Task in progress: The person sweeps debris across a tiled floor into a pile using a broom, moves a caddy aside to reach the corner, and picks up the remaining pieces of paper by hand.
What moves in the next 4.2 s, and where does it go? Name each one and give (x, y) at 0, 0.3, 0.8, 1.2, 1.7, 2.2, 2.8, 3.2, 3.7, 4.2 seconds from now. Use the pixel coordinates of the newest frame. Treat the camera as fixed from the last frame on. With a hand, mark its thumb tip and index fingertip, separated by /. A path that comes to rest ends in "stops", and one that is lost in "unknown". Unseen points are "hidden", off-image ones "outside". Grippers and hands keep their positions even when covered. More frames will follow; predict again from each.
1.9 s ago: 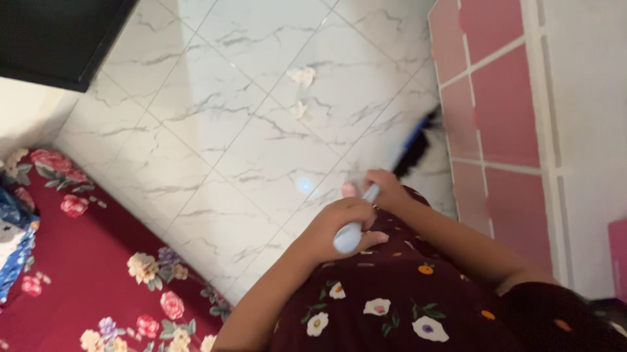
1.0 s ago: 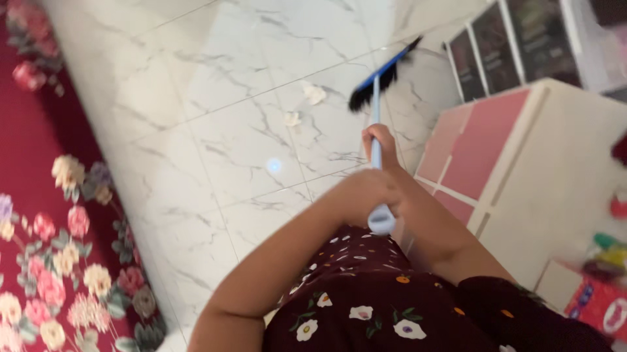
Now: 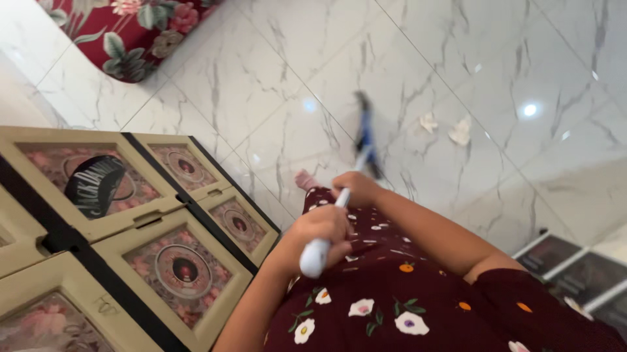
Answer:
blue broom with pale handle: (351, 181) (245, 146) (226, 102) (116, 32) outside outside outside outside outside outside
left hand: (350, 251)/(337, 249) (228, 242)/(201, 239) (184, 125)/(172, 126) (67, 44)/(37, 50) outside outside outside outside outside outside
right hand: (333, 196)/(339, 196) (247, 180)/(260, 175) (243, 125)/(250, 122) (150, 79)/(161, 77) outside outside outside outside outside outside

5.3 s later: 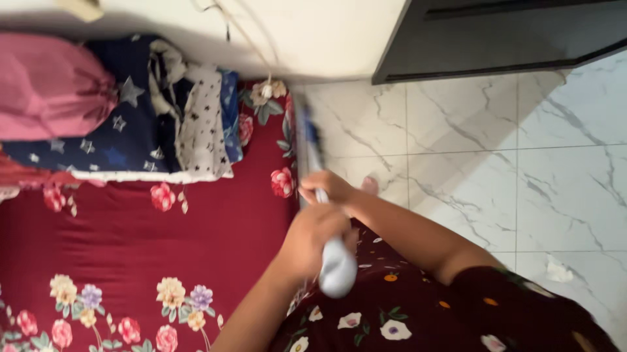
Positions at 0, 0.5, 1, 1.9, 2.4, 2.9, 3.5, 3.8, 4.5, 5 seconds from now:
blue broom with pale handle: (319, 188) (360, 147) (413, 135) (507, 107) (506, 130) (508, 63) (612, 28) (597, 48) (618, 177) (504, 129)
black paneled door: (500, 34) (500, 34) (500, 34) (500, 34) (500, 34) (500, 34) (500, 34) (500, 34) outside outside
left hand: (351, 237)/(339, 237) (364, 188)/(353, 180) (409, 156)/(402, 152) (500, 65)/(517, 45) (514, 119)/(523, 108) (567, 17)/outside outside (556, 50)/(556, 41) (402, 12)/outside (427, 14)/outside
right hand: (306, 204)/(318, 200) (333, 169)/(345, 168) (382, 147)/(387, 148) (459, 105)/(464, 118) (476, 129)/(470, 133) (445, 57)/(442, 68) (542, 32)/(542, 40) (570, 45)/(570, 49) (623, 157)/(612, 164) (500, 110)/(498, 119)

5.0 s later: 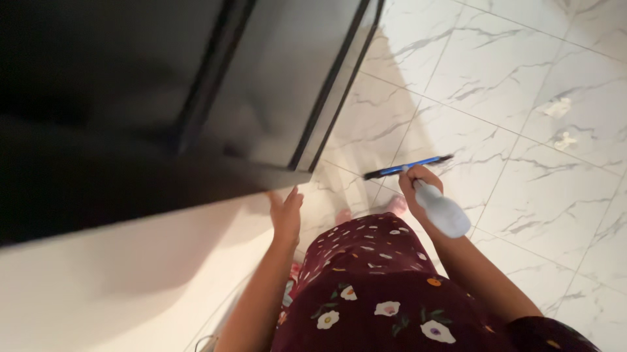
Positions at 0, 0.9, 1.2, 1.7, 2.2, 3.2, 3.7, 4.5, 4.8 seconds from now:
blue broom with pale handle: (419, 184) (387, 204) (359, 238) (344, 208) (349, 207) (427, 167) (429, 164) (390, 171) (404, 194)
black paneled door: (186, 93) (329, 59) (342, 66) (342, 66) (342, 66) (345, 4) (334, 47) (195, 109) outside
left hand: (298, 195)/(268, 182) (338, 102)/(328, 84) (340, 233)/(365, 167) (385, 268)/(369, 257) (388, 262)/(372, 257) (334, 56)/(338, 34) (323, 105)/(328, 83) (279, 185)/(277, 171) (384, 245)/(363, 158)
right hand: (402, 177)/(409, 184) (372, 209)/(378, 213) (346, 246)/(360, 245) (334, 229)/(337, 222) (340, 229)/(342, 219) (414, 158)/(417, 168) (409, 153)/(414, 162) (369, 161)/(376, 170) (389, 186)/(396, 190)

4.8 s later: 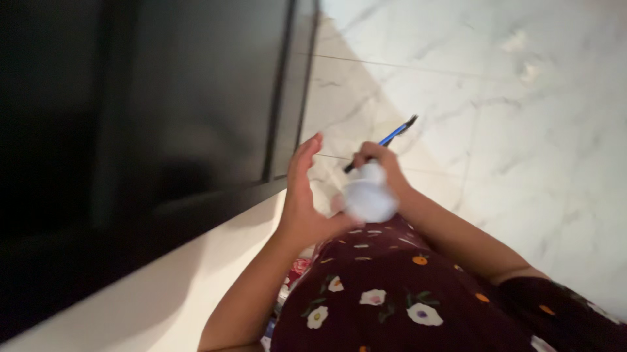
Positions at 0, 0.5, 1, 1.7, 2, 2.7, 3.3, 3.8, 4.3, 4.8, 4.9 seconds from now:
blue broom with pale handle: (373, 166) (438, 126) (552, 131) outside outside outside outside outside outside outside outside
left hand: (360, 222)/(315, 145) (475, 174)/(460, 166) (607, 132)/(595, 116) outside outside outside outside outside outside outside outside
right hand: (358, 163)/(365, 164) (407, 127)/(412, 135) (484, 153)/(491, 140) (586, 63)/(597, 64) (588, 105)/(596, 99) outside outside outside outside outside outside

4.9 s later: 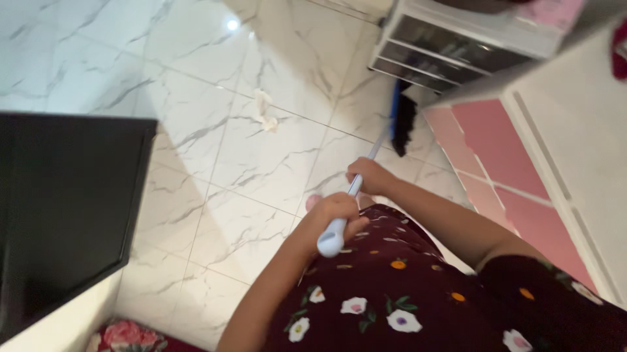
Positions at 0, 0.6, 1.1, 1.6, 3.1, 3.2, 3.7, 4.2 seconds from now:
blue broom with pale handle: (362, 174) (329, 143) (261, 44) outside (434, 137) (430, 145) (397, 151) (381, 164)
wheeled drawer caddy with toiletries: (465, 39) (465, 39) (465, 39) (465, 39) (465, 39) outside outside outside
left hand: (366, 225)/(349, 227) (371, 220)/(352, 212) (262, 79)/(243, 73) outside/(226, 5) (385, 16)/(379, 15) (391, 25)/(382, 16) (399, 19)/(389, 17) (379, 9)/(367, 9)
right hand: (347, 185)/(351, 184) (315, 154)/(322, 155) (263, 77)/(277, 81) (222, 24)/(234, 28) (414, 119)/(422, 127) (420, 130)/(426, 139) (384, 154)/(394, 153) (388, 171)/(375, 158)

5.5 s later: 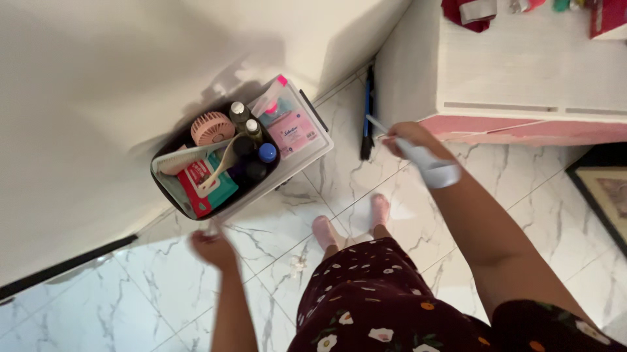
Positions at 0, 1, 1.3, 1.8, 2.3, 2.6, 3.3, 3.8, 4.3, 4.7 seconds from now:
blue broom with pale handle: (400, 141) (358, 173) (363, 199) (362, 212) (338, 259) (292, 287) (267, 216) (182, 226) (133, 199) (150, 219)
left hand: (193, 227)/(195, 225) (399, 196)/(392, 202) (416, 250)/(401, 245) (416, 283)/(400, 296) (410, 295)/(394, 303) (334, 310)/(317, 324) (260, 247)/(231, 225) (189, 243)/(160, 240) (137, 218)/(116, 219) (198, 216)/(194, 213)
right hand: (388, 134)/(386, 138) (346, 170)/(353, 171) (352, 208)/(356, 206) (347, 212)/(353, 212) (326, 268)/(333, 265) (292, 238)/(281, 223) (258, 226)/(265, 225) (156, 250)/(168, 250) (115, 214)/(114, 191) (197, 211)/(187, 191)

